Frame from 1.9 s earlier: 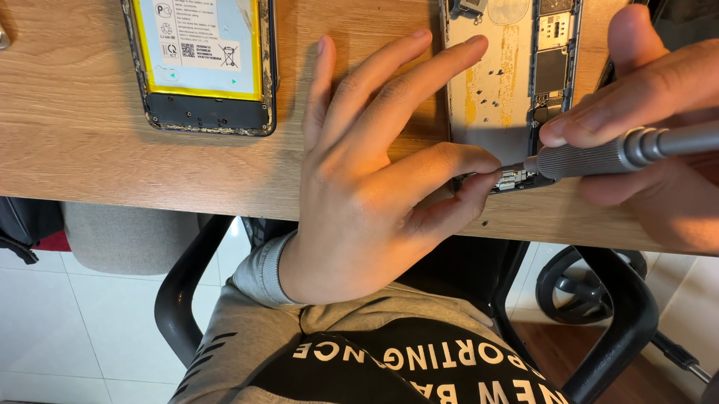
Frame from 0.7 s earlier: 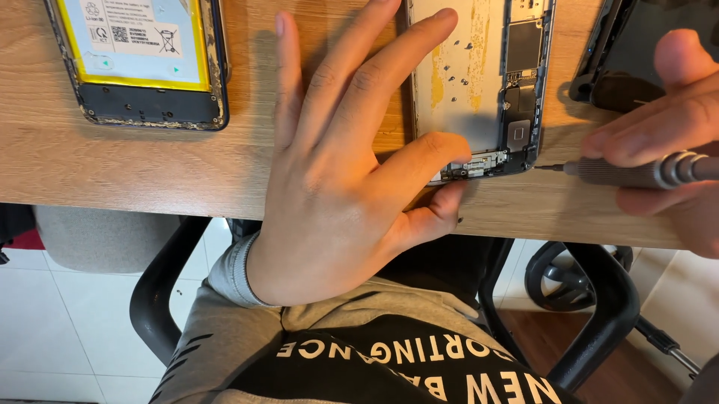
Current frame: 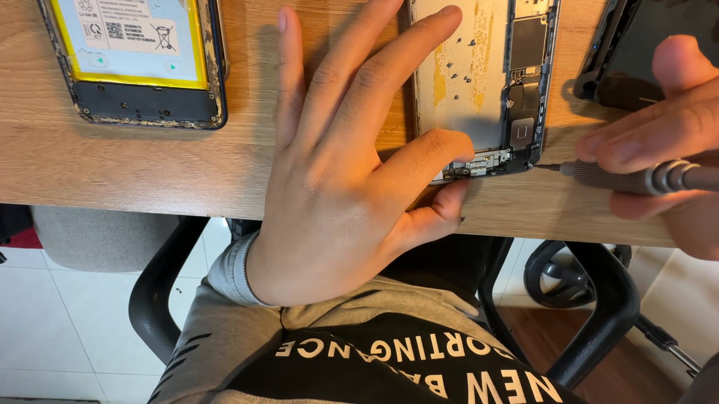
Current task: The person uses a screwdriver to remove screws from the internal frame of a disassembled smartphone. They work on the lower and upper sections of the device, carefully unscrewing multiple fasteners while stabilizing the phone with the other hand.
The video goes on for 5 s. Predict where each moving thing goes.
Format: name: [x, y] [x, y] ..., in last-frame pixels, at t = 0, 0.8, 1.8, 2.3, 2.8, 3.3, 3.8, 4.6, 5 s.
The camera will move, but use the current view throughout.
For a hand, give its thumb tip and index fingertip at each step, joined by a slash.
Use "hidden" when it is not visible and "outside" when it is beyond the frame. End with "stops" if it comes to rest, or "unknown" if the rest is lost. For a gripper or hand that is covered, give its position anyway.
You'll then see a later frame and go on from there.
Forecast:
gray metal precision screwdriver: [646, 176] [643, 197] [642, 189] [639, 211] [647, 184] [626, 188] [629, 188] [622, 170] [627, 119]
left hand: [450, 156]/[443, 159] [458, 149]/[445, 157] [456, 150]/[444, 158] [458, 155]/[439, 160] [456, 153]/[443, 156] [452, 147]/[441, 156] [453, 151]/[443, 157] [466, 148]/[456, 155] [491, 128]/[486, 168]
right hand: [617, 177]/[627, 181] [626, 148]/[615, 151] [632, 261]/[623, 183] [632, 246]/[597, 212] [606, 212]/[600, 157] [585, 205]/[581, 166] [593, 208]/[588, 164] [579, 197]/[581, 146] [588, 142]/[573, 125]

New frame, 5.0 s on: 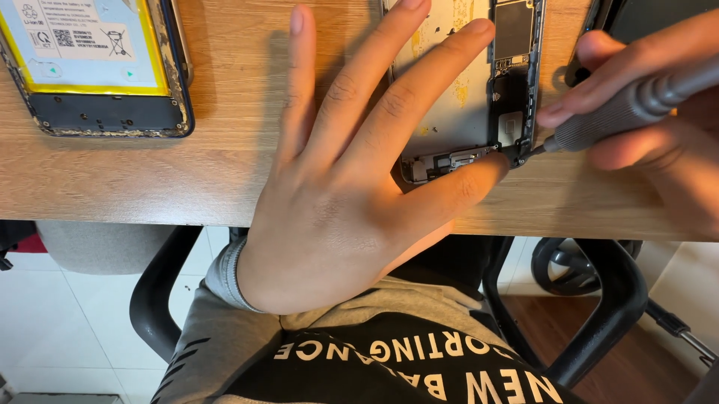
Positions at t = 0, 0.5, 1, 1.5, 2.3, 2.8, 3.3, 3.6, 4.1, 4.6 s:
gray metal precision screwdriver: [629, 108] [624, 125] [634, 103] [627, 130] [679, 101] [659, 111] [637, 121] [624, 128] [627, 138] [606, 155]
left hand: [477, 126]/[472, 170] [497, 135]/[491, 160] [487, 136]/[468, 170] [468, 135]/[490, 157] [438, 162]/[450, 154] [414, 139]/[442, 145] [411, 144]/[433, 146] [426, 160]/[429, 157] [445, 149]/[432, 153] [455, 147]/[428, 156]
right hand: [588, 134]/[572, 116] [578, 157]/[567, 127] [606, 131]/[576, 112] [591, 169]/[582, 131] [645, 120]/[647, 106] unknown

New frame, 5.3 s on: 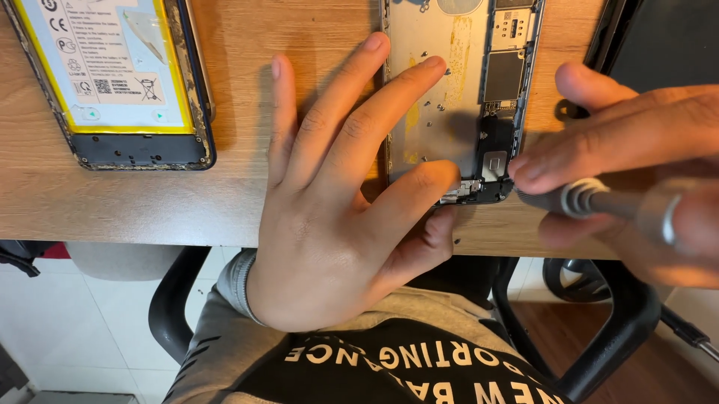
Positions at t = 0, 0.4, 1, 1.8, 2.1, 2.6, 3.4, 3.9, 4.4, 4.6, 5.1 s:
gray metal precision screwdriver: [584, 199] [627, 179] [685, 134] outside [624, 4] [631, 99] [605, 123] [612, 129] [618, 135] [617, 134] [718, 53]
left hand: [446, 190]/[427, 193] [436, 188]/[422, 194] [458, 193]/[423, 194] [406, 193]/[402, 205] [408, 191]/[403, 198] [433, 180]/[428, 191] [442, 182]/[434, 196] [446, 182]/[435, 198] [443, 180]/[433, 206] [441, 178]/[430, 205] [475, 247]/[455, 189]
right hand: [578, 188]/[578, 190] [581, 169]/[580, 167] [643, 155]/[650, 124] [571, 12]/[586, 5] [553, 21]/[569, 14] [598, 144]/[559, 94] [577, 169]/[544, 112] [587, 183]/[559, 117] [592, 178]/[562, 127] [588, 178]/[559, 128] [714, 122]/[708, 93]

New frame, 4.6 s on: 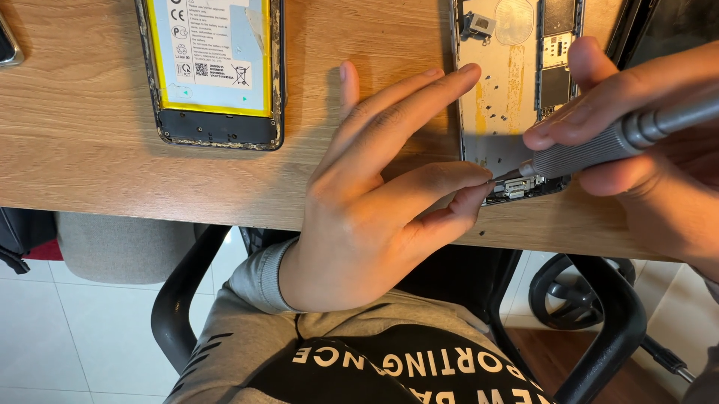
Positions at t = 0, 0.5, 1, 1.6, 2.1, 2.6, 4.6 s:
gray metal precision screwdriver: [625, 136] [692, 83] outside outside outside outside outside
left hand: [484, 166]/[478, 186] [510, 226]/[497, 174] [498, 196]/[478, 193] [491, 187]/[469, 189] [490, 189]/[469, 190] [490, 187]/[466, 191] [484, 199]/[452, 199]
right hand: [604, 169]/[576, 133] [692, 136]/[686, 113] outside outside outside outside outside/[588, 4]

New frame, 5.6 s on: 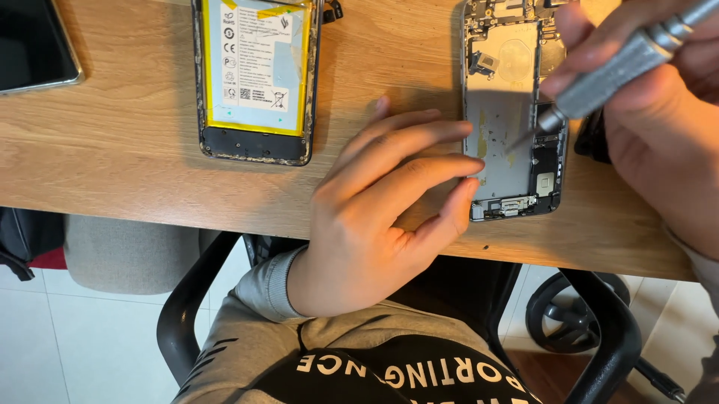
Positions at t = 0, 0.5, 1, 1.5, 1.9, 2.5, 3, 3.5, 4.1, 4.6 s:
gray metal precision screwdriver: [635, 58] [608, 85] [614, 124] [622, 138] [638, 137] [640, 123] [628, 136] [697, 14] outside outside
left hand: [472, 175]/[473, 169] [486, 182]/[480, 179] [479, 184]/[475, 187] [482, 185]/[477, 180] [493, 196]/[482, 170] [493, 194]/[482, 182] [489, 194]/[477, 190] [515, 233]/[501, 195] [500, 203]/[492, 197] [499, 197]/[479, 202]
right hand: [620, 86]/[576, 58] [597, 115]/[549, 94] [609, 153]/[566, 122] [609, 173]/[572, 138] [631, 170]/[586, 133] [641, 162]/[584, 131] [628, 175]/[579, 145] [682, 29]/[640, 11] outside outside

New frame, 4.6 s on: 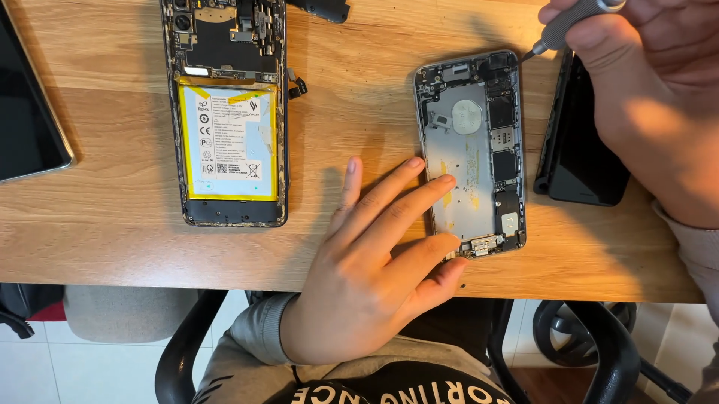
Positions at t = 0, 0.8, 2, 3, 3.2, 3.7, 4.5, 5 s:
gray metal precision screwdriver: [579, 16] [574, 23] [568, 46] [533, 87] [524, 102] [494, 134] [625, 147] [631, 138]
left hand: [461, 247]/[443, 253] [460, 247]/[442, 253] [464, 252]/[439, 260] [404, 95]/[411, 101] [443, 122]/[449, 108] [417, 93]/[411, 126] [477, 191]/[494, 154] [478, 175]/[483, 154]
right hand: [576, 9]/[561, 9] [575, 22]/[553, 24] [574, 32]/[550, 45] [510, 95]/[499, 107] [498, 131]/[489, 125] [499, 151]/[536, 80] [638, 126]/[577, 129] [654, 122]/[578, 122]

